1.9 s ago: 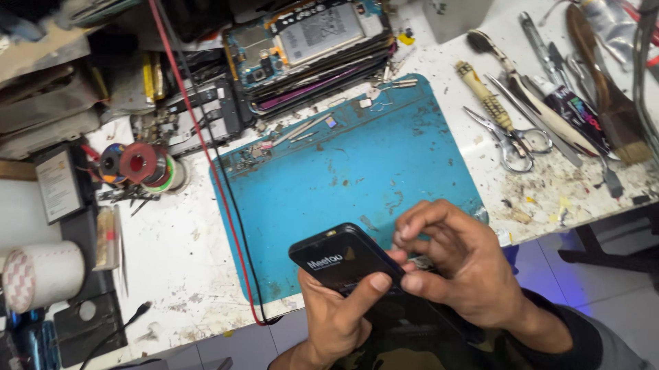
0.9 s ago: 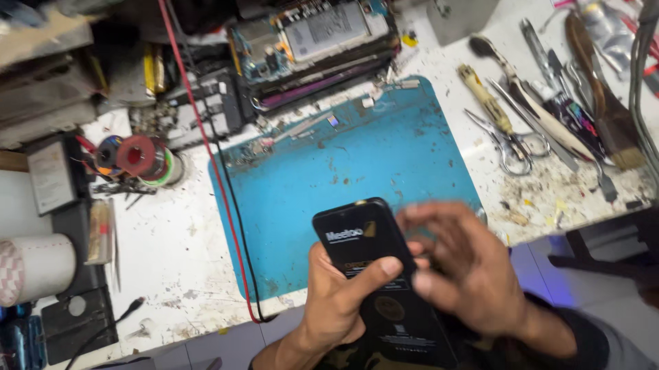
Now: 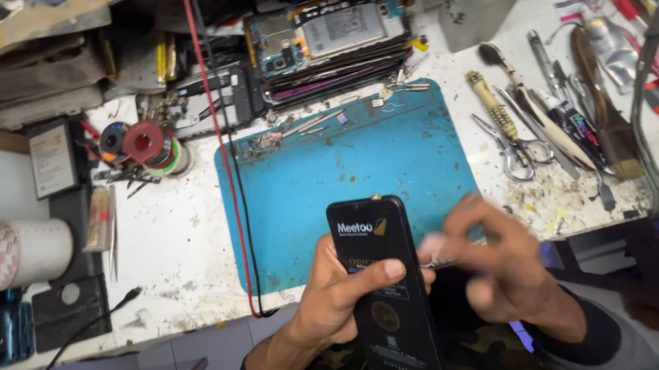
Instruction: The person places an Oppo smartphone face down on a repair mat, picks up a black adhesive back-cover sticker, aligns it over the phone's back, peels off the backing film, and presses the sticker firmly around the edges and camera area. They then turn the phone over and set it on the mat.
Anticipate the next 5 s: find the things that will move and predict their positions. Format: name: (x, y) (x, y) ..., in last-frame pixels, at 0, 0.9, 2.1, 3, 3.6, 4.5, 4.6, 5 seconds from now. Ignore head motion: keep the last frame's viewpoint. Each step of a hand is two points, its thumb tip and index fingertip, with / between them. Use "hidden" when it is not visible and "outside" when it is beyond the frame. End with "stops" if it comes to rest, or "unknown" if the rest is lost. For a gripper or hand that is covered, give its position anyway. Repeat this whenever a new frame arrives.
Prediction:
black smartphone with Meetoo film: (379, 288) (371, 278) (339, 269) (322, 253) (320, 264) (332, 240) (351, 241) (366, 241)
left hand: (396, 264)/(404, 242) (386, 255)/(390, 237) (347, 233)/(356, 217) (344, 251)/(324, 215) (388, 289)/(385, 266) (397, 278)/(392, 247) (402, 280)/(396, 247) (409, 284)/(403, 253)
right hand: (447, 298)/(424, 247) (418, 292)/(413, 218) (436, 347)/(413, 321) (420, 286)/(404, 267) (400, 286)/(416, 277) (410, 279)/(415, 227) (412, 273)/(420, 222) (414, 263)/(427, 211)

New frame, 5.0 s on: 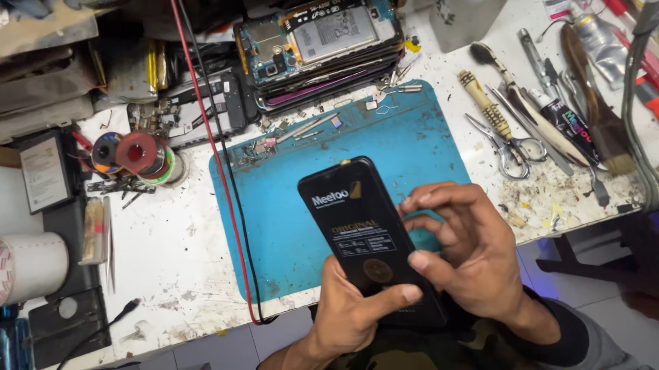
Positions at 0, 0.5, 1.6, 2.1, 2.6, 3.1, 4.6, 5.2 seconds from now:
black smartphone with Meetoo film: (366, 245) (394, 259) (396, 320) (401, 332) (411, 347) (408, 353) outside (414, 363)
left hand: (409, 287)/(402, 256) (428, 309)/(429, 267) (404, 285)/(412, 277) (422, 321)/(424, 298) (434, 356)/(432, 336) outside/(441, 349) outside outside/(430, 340)
right hand: (415, 265)/(425, 213) (435, 227)/(431, 202) (431, 287)/(426, 259) (455, 301)/(431, 277) (444, 328)/(411, 307) (437, 341)/(401, 317) (415, 336)/(390, 336) (448, 364)/(445, 336)

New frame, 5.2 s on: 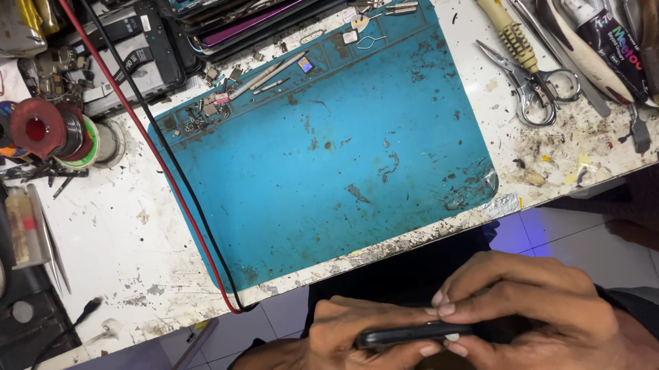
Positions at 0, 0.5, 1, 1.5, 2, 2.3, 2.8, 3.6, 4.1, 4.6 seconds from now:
black smartphone with Meetoo film: (414, 337) (415, 346) (425, 332) (418, 349) (418, 352) (420, 354) (427, 345) (434, 343) (450, 337) (443, 331)
left hand: (429, 343)/(430, 309) (433, 344)/(432, 315) (424, 334)/(439, 298) (431, 357)/(430, 328) (437, 355)/(433, 327) (437, 354)/(434, 329) (432, 351)/(402, 306) (442, 350)/(419, 307) (416, 346)/(434, 333) (401, 326)/(431, 327)
right hand: (452, 341)/(448, 309) (454, 341)/(452, 315) (474, 328)/(459, 287) (433, 346)/(410, 330) (428, 335)/(413, 321) (421, 333)/(412, 320) (421, 332)/(409, 321) (434, 332)/(418, 324) (423, 281)/(410, 282) (435, 290)/(433, 278)

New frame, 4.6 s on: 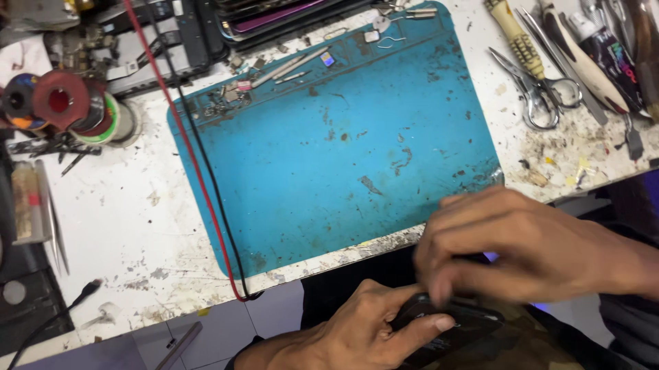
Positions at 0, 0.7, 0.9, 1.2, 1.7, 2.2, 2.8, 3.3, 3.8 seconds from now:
black smartphone with Meetoo film: (445, 327) (441, 320) (442, 327) (442, 324) (443, 325) (438, 328) (437, 321) (434, 328) (440, 313)
left hand: (401, 324)/(434, 322) (441, 313)/(436, 307) (449, 314)/(429, 296) (442, 318)/(431, 304) (446, 319)/(437, 288) (448, 304)/(439, 296) (447, 301)/(441, 295) (445, 293)/(439, 293) (457, 301)/(443, 253)
right hand: (440, 285)/(437, 274) (460, 286)/(456, 256) (421, 295)/(418, 275) (443, 293)/(431, 283) (430, 286)/(419, 280) (467, 295)/(447, 260) (477, 293)/(443, 260) (496, 304)/(453, 263) (469, 297)/(454, 254)

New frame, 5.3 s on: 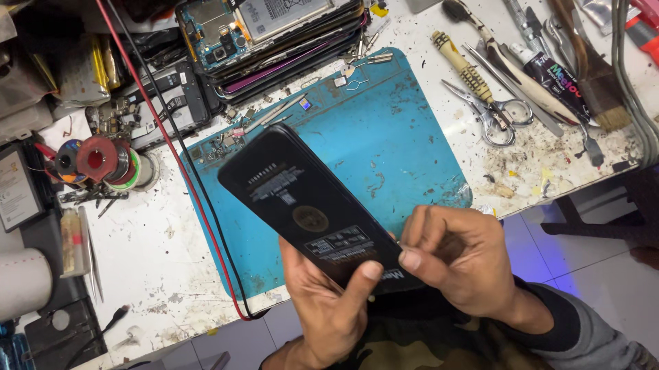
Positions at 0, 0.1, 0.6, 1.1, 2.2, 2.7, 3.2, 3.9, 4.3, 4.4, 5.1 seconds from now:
black smartphone with Meetoo film: (321, 221) (311, 216) (335, 221) (329, 216) (296, 257) (294, 254) (329, 261) (354, 252) (375, 264) (379, 269) (331, 258)
left hand: (371, 260)/(312, 205) (370, 257)/(315, 206) (379, 262)/(330, 207) (376, 262)/(333, 203) (324, 256)/(319, 239) (316, 246)/(302, 226) (371, 262)/(361, 244) (380, 265)/(381, 240) (396, 280)/(399, 248) (399, 286)/(403, 256) (373, 267)/(372, 248)
right hand: (404, 259)/(424, 259) (408, 267)/(415, 255) (406, 260)/(413, 239) (406, 269)/(397, 228) (401, 267)/(390, 250) (441, 201)/(439, 216) (390, 255)/(390, 223) (397, 251)/(395, 198) (415, 246)/(419, 186) (418, 224)/(424, 204) (418, 272)/(411, 235)

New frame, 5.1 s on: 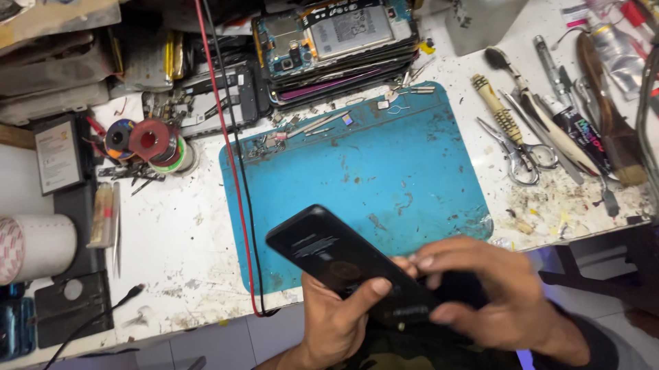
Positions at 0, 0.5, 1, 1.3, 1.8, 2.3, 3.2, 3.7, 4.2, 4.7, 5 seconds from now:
black smartphone with Meetoo film: (350, 269) (342, 273) (336, 275) (344, 275) (344, 283) (370, 292) (377, 290) (399, 311) (386, 307) (396, 306) (406, 304)
left hand: (390, 284)/(390, 266) (384, 286)/(378, 267) (378, 286)/(375, 267) (379, 282)/(366, 249) (338, 267)/(338, 250) (362, 268)/(363, 247) (388, 267)/(396, 245) (401, 280)/(420, 259) (396, 287)/(410, 262) (414, 296)/(425, 274) (421, 294)/(432, 275)
right hand: (433, 295)/(432, 258) (408, 297)/(415, 271) (404, 296)/(418, 275) (405, 291)/(405, 261) (410, 303)/(397, 273) (399, 278)/(398, 232) (417, 285)/(419, 225) (446, 272)/(426, 275) (438, 309)/(425, 237) (450, 288)/(440, 245) (460, 257)/(446, 243)

